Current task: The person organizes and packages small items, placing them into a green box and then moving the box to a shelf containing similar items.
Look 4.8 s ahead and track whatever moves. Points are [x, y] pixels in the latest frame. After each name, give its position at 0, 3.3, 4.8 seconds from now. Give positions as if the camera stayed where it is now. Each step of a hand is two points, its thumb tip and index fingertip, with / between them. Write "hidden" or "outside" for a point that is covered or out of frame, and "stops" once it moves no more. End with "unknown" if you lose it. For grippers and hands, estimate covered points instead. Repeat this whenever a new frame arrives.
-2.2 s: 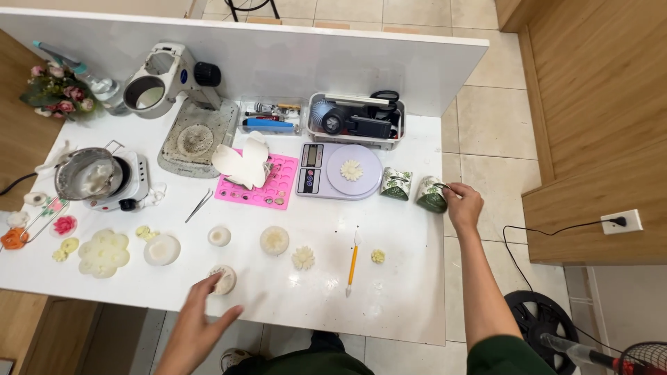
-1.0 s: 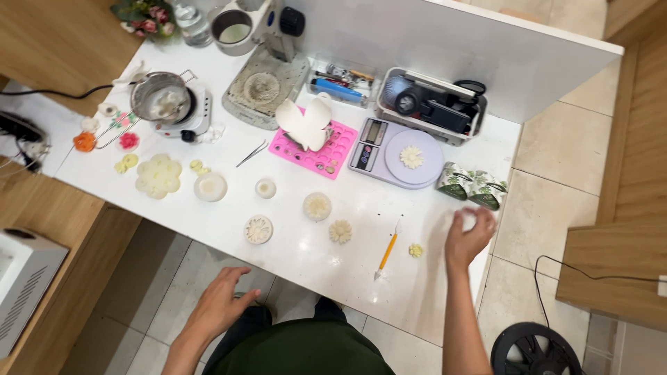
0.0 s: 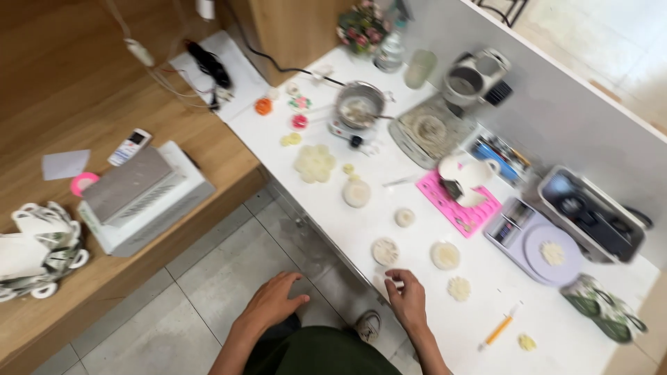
left hand: [305, 298]/[296, 276] outside unknown
right hand: [388, 279]/[389, 272] [231, 190]/[242, 176] outside

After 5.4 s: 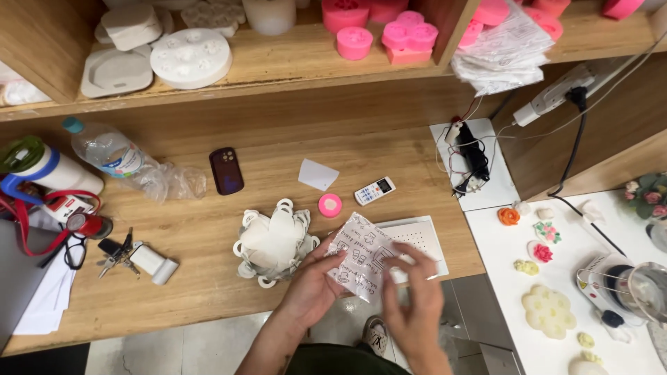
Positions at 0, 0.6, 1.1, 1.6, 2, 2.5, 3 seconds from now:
small printed plastic bag: [360, 256] [357, 271] [339, 277] [336, 272] [342, 277] [376, 274] [364, 300]
left hand: [343, 250]/[351, 225] [340, 269]/[343, 254] [323, 268]/[329, 263] [299, 249]/[315, 252] [316, 266]/[331, 254] [331, 261]/[338, 257] [361, 287]/[359, 286]
right hand: [380, 277]/[381, 264] [384, 265]/[384, 266] [350, 281]/[358, 246] [349, 272]/[358, 241] [357, 279]/[367, 242] [385, 281]/[403, 246] [366, 312]/[365, 262]

